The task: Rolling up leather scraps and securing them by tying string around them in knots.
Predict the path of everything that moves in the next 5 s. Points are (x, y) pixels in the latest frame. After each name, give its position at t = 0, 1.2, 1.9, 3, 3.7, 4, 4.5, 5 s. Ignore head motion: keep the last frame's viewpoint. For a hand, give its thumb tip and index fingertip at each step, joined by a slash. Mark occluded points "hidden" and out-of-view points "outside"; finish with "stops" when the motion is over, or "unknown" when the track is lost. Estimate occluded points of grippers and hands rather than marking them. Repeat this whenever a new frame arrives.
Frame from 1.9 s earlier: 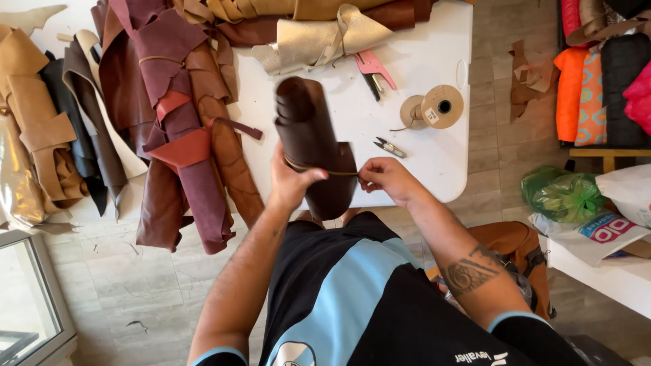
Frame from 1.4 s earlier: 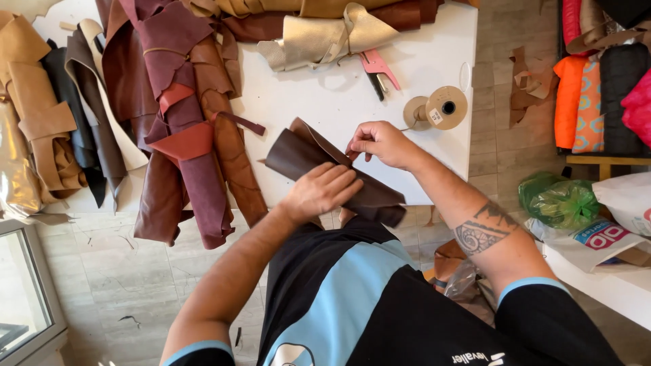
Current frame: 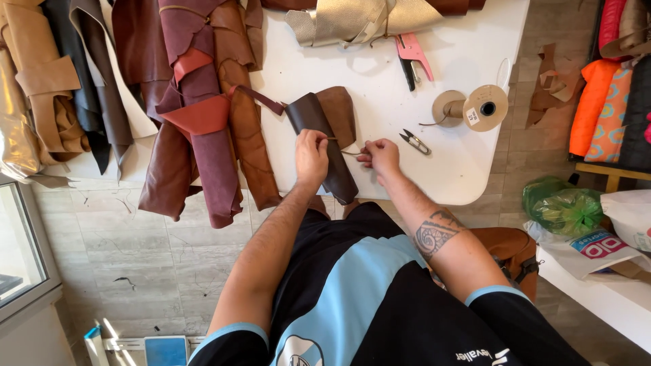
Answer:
dark brown leather roll: (323, 142) (325, 142) (318, 146) (356, 185) stops
piece of tan string: (348, 153) (330, 127) (349, 139) (380, 171) (369, 179) (367, 177) (366, 181) (364, 182)
left hand: (323, 140)/(323, 139) (320, 126)/(302, 112) (316, 126)/(308, 116) (370, 170)/(376, 159) (366, 170)/(365, 161) (366, 172)/(359, 157) (359, 179)/(355, 175) (356, 176)/(355, 176)
right hand: (366, 140)/(366, 144) (331, 131)/(336, 131) (373, 117)/(376, 120) (369, 151)/(376, 155) (357, 171)/(354, 168) (357, 165)/(358, 174) (357, 169)/(365, 158) (360, 178)/(358, 175)

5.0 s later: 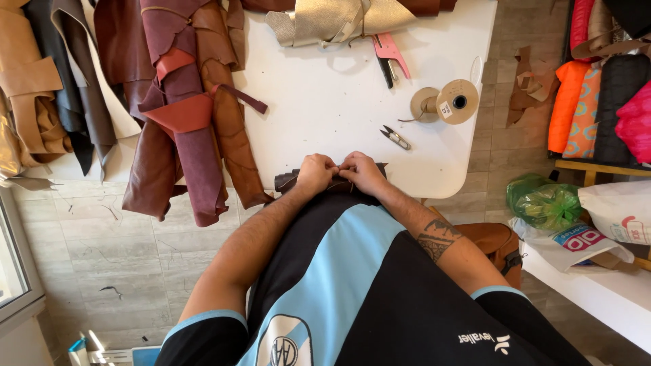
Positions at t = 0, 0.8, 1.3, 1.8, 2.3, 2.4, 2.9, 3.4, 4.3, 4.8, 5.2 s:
piece of tan string: (346, 177) (346, 177) (339, 175) (334, 171) (337, 170) (336, 171) (336, 174) (339, 174) stops
left hand: (338, 171)/(337, 172) (335, 168)/(336, 166) (326, 162)/(324, 163) (334, 167)/(326, 169) (336, 175)/(336, 164) (334, 175)/(334, 164) (339, 176)/(336, 173) stops
right hand: (341, 173)/(339, 170) (354, 167)/(353, 165) (343, 181)/(344, 185) (336, 166)/(333, 166) (336, 165)/(334, 173) (336, 167)/(335, 169) (339, 170)/(337, 168) stops

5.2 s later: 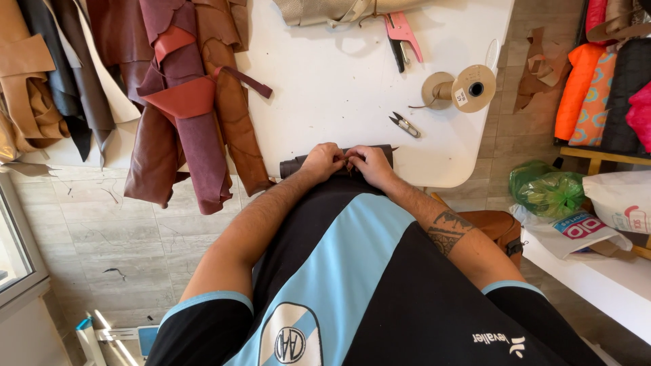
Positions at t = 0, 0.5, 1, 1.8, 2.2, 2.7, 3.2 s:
dark brown leather roll: (339, 164) (339, 163) (339, 159) (408, 117) (467, 151) (633, 147) outside
piece of tan string: (348, 163) (348, 162) (348, 159) (405, 127) (470, 177) (628, 178) outside
left hand: (343, 162)/(341, 162) (340, 161)/(338, 162) (334, 161)/(331, 145) (371, 154)/(373, 124) (477, 169)/(469, 136) (646, 165)/(620, 122) (614, 130)/(597, 112)
right hand: (350, 158)/(344, 155) (358, 159)/(358, 158) (367, 175)/(369, 172) (397, 151)/(407, 115) (474, 196)/(447, 159) (608, 196)/(640, 155) outside

